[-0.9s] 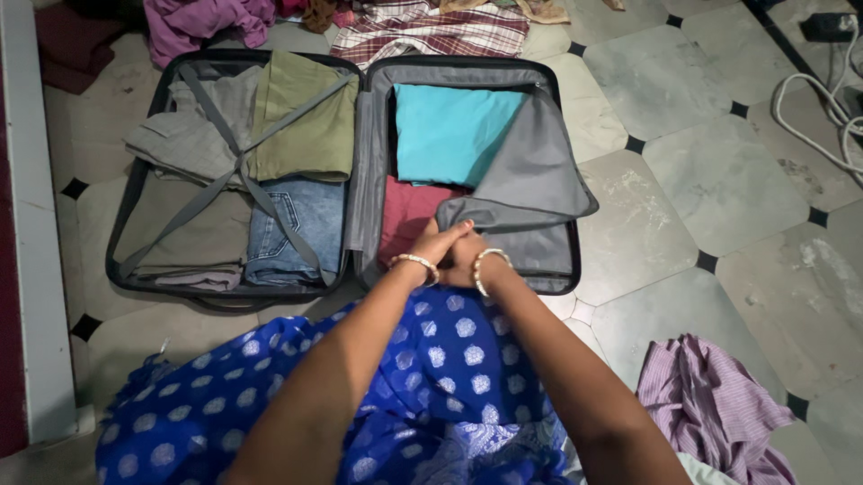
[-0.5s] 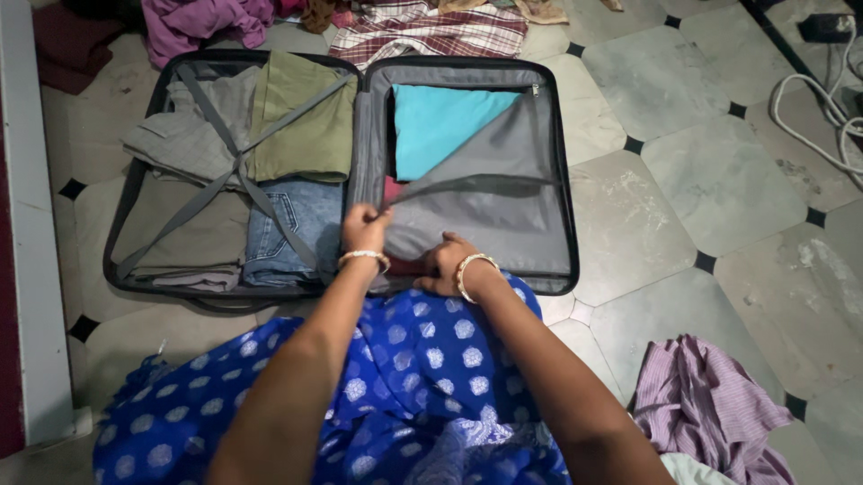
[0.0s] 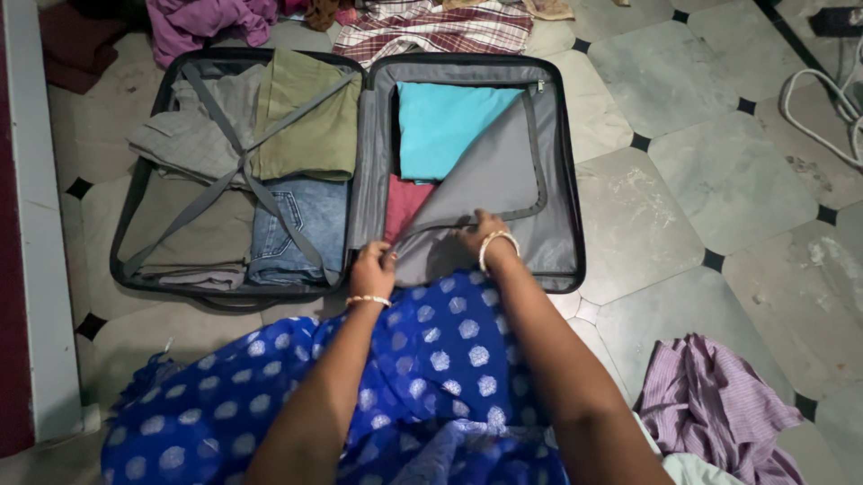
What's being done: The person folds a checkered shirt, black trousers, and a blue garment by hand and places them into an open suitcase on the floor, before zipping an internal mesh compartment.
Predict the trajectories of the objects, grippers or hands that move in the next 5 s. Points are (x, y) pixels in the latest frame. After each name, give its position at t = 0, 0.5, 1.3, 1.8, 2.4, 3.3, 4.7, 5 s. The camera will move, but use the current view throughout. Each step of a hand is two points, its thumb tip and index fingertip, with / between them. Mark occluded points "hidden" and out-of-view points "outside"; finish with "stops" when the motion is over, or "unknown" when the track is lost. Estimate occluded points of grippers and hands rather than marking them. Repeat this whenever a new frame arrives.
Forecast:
grey zippered suitcase divider flap: (496, 195) (493, 195) (485, 171) (487, 170) (492, 174) (481, 179) stops
left hand: (393, 253)/(386, 246) (401, 262)/(402, 247) (402, 257)/(400, 234) (405, 257)/(409, 235) (409, 263)/(410, 249) (403, 266)/(406, 242) stops
right hand: (455, 233)/(476, 213) (504, 184)/(550, 182) (405, 98)/(401, 94) (398, 119)/(395, 99) (399, 109)/(409, 105) (555, 82)/(553, 87) (555, 79)/(559, 80) (562, 76)/(563, 74)

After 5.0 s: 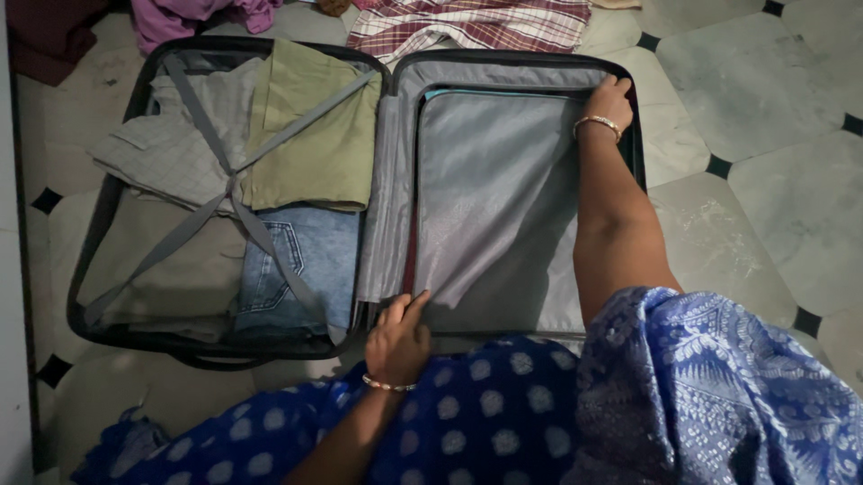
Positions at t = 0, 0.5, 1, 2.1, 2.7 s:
right hand: (610, 88)/(612, 86) (595, 83)/(594, 85) (504, 86)/(506, 86) (446, 83)/(443, 84) (420, 145)/(414, 140)

